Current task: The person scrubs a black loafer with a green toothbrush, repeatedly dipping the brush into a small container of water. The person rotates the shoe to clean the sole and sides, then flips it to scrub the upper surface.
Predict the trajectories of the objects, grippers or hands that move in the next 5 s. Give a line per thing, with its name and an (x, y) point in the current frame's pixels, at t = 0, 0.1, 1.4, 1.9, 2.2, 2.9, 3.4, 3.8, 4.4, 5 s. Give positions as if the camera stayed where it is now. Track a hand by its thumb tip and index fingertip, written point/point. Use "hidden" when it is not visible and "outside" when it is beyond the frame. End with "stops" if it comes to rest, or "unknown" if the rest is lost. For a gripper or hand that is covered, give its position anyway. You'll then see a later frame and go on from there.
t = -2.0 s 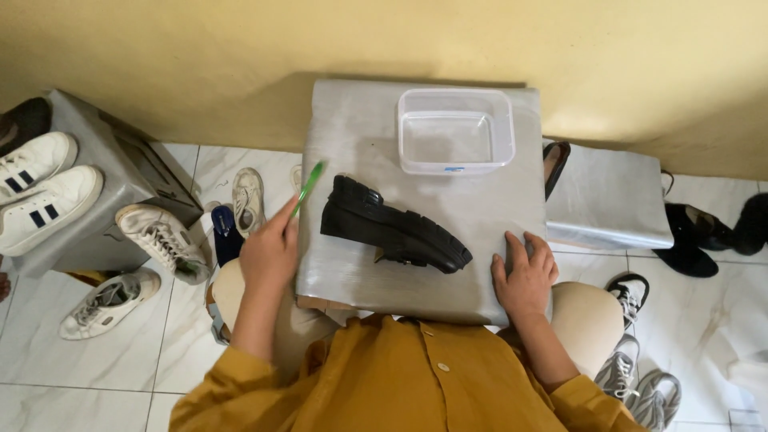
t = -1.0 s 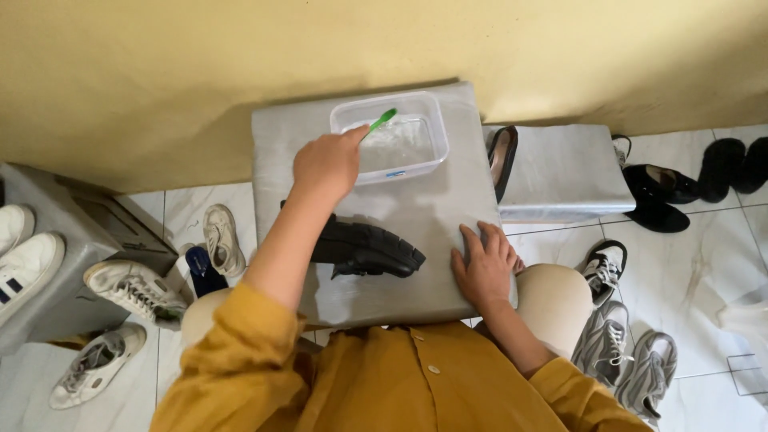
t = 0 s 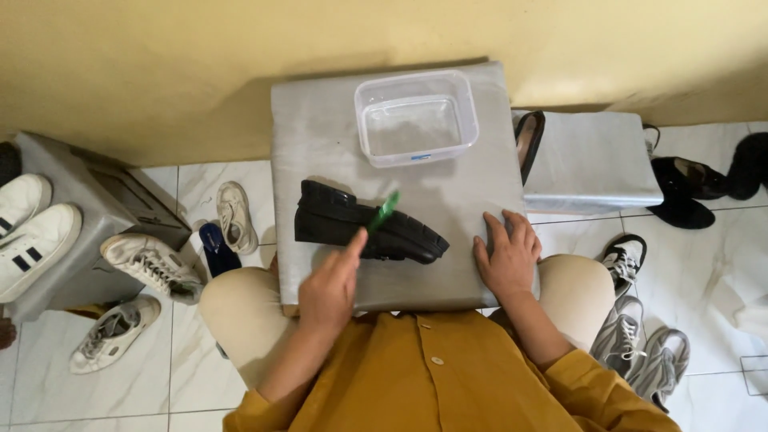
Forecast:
green toothbrush: (382, 216) (391, 239) (410, 248) (409, 244) (422, 251) (427, 257) (424, 255) (428, 259) (432, 265) (370, 250)
left hand: (353, 261)/(366, 233) (356, 288)/(374, 258) (380, 291)/(393, 263) (368, 289)/(397, 265) (381, 294)/(407, 271) (378, 297)/(410, 276) (376, 298)/(407, 275) (380, 300)/(410, 278) (381, 303)/(415, 282) (341, 302)/(353, 273)

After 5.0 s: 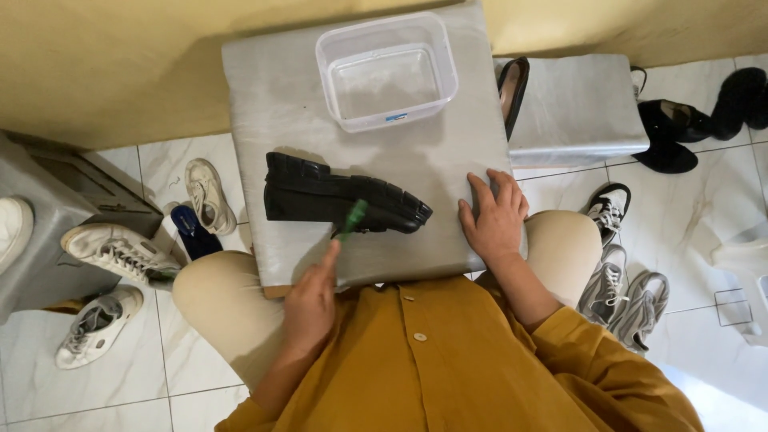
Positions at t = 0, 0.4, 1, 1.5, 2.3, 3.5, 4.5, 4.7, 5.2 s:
green toothbrush: (350, 221) (345, 215) (392, 236) (338, 208) (306, 202) (374, 63) (348, 119) (345, 119) (342, 227)
left hand: (325, 277)/(334, 246) (326, 274)/(330, 241) (354, 281)/(372, 256) (290, 235)/(312, 219) (267, 221)/(287, 212) (347, 76)/(348, 89) (329, 166)/(334, 137) (324, 178)/(328, 147) (309, 271)/(324, 249)

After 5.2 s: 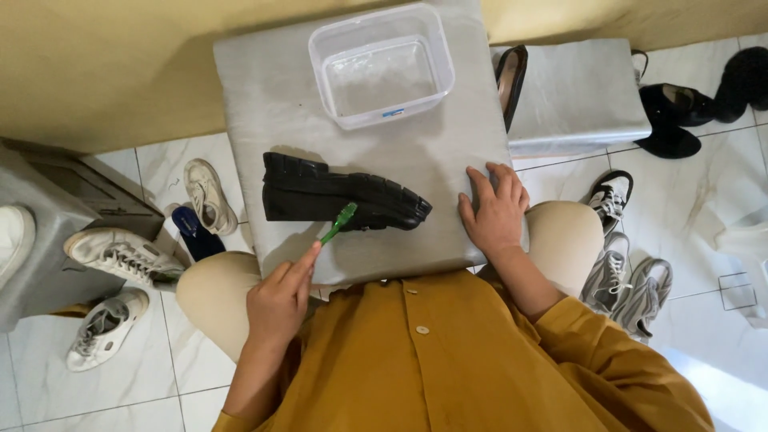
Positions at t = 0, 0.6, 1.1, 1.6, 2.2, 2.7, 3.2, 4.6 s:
green toothbrush: (337, 224) (391, 234) (404, 240) (388, 231) (309, 212) (302, 206) (311, 219) (288, 201)
left hand: (305, 270)/(319, 248) (358, 275)/(372, 252) (363, 273)/(388, 254) (355, 274)/(368, 251) (299, 272)/(297, 241) (294, 266)/(286, 235) (287, 281)/(290, 242) (287, 258)/(282, 225)
right hand: (462, 197)/(471, 172) (462, 195)/(471, 170) (460, 195)/(468, 170) (466, 193)/(474, 166) (470, 193)/(479, 166) (471, 195)/(478, 168) (471, 199)/(480, 171) (476, 190)/(484, 164)

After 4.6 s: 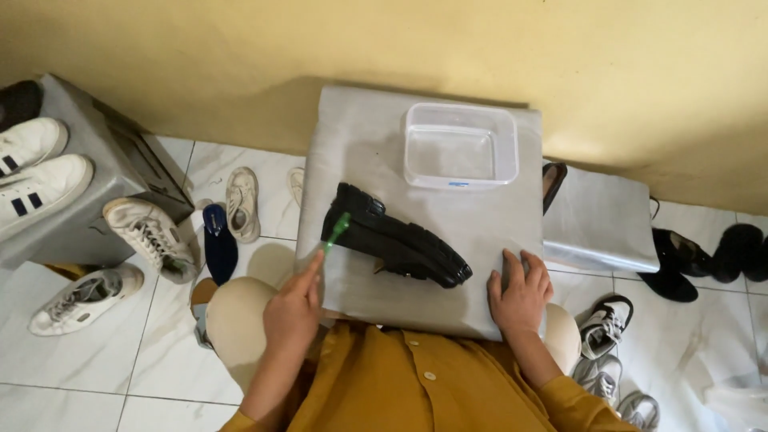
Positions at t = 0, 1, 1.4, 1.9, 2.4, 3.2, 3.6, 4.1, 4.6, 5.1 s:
green toothbrush: (335, 233) (333, 239) (325, 239) (335, 242) (342, 225) (337, 224) (344, 236) (332, 244) (374, 247) (366, 243)
left hand: (315, 284)/(323, 253) (312, 288)/(318, 260) (308, 289)/(313, 259) (314, 293)/(320, 262) (316, 275)/(327, 244) (315, 272)/(322, 242) (316, 282)/(325, 253) (307, 292)/(313, 265) (345, 292)/(356, 266) (340, 289)/(352, 262)

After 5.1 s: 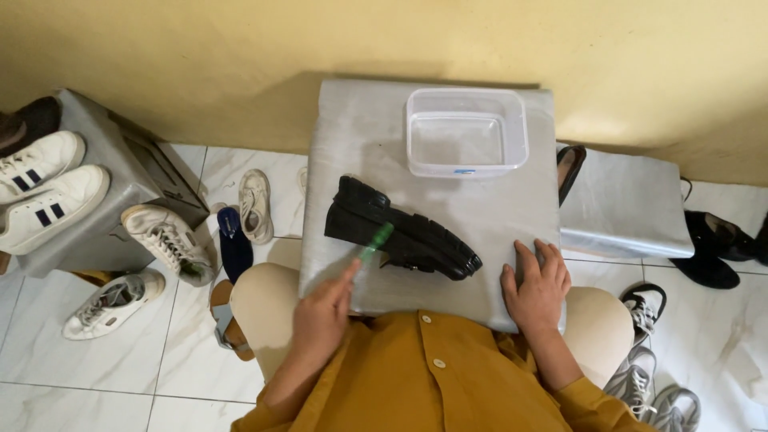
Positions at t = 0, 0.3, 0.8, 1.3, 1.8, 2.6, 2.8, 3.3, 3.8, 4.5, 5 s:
green toothbrush: (374, 244) (344, 238) (369, 250) (365, 244) (349, 235) (351, 239) (342, 235) (356, 245) (313, 230) (320, 235) (307, 239)
left hand: (350, 291)/(360, 264) (328, 289)/(333, 257) (346, 300)/(350, 271) (343, 295)/(345, 265) (334, 284)/(336, 255) (332, 290)/(334, 261) (324, 287)/(326, 257) (332, 295)/(338, 268) (300, 281)/(303, 254) (311, 287)/(308, 258) (301, 281)/(298, 252)
right hand: (506, 268)/(518, 245) (506, 267)/(518, 244) (508, 266)/(520, 242) (510, 267)/(521, 244) (507, 267)/(519, 244) (509, 264)/(521, 263) (507, 265)/(532, 247) (496, 267)/(542, 233) (486, 271)/(516, 235) (490, 269)/(510, 234) (490, 268)/(510, 234)

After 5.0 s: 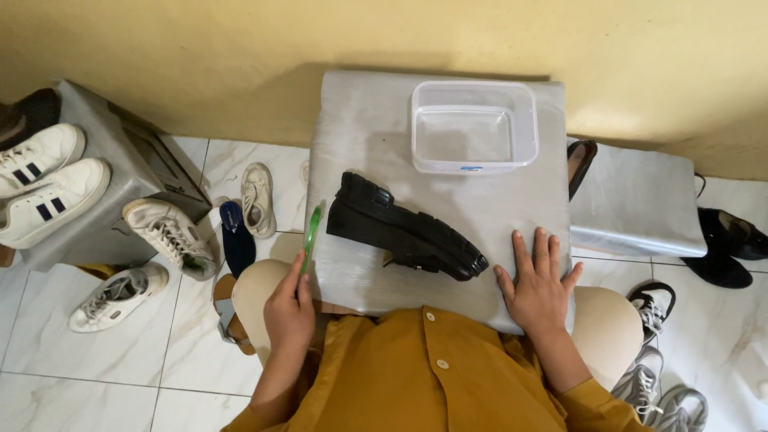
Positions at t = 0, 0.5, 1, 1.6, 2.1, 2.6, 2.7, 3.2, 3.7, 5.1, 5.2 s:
green toothbrush: (311, 238) (315, 192) (448, 142) (455, 110) (418, 127) (346, 215) (343, 246) (331, 239) (346, 249) (323, 238) (323, 239)
left hand: (304, 280)/(302, 251) (306, 242)/(306, 216) (427, 147)/(434, 144) (433, 128)/(444, 113) (385, 179)/(396, 145) (327, 269)/(329, 244) (323, 296)/(327, 270) (320, 285)/(320, 262) (327, 298)/(332, 279) (309, 288)/(312, 256) (309, 291)/(312, 258)

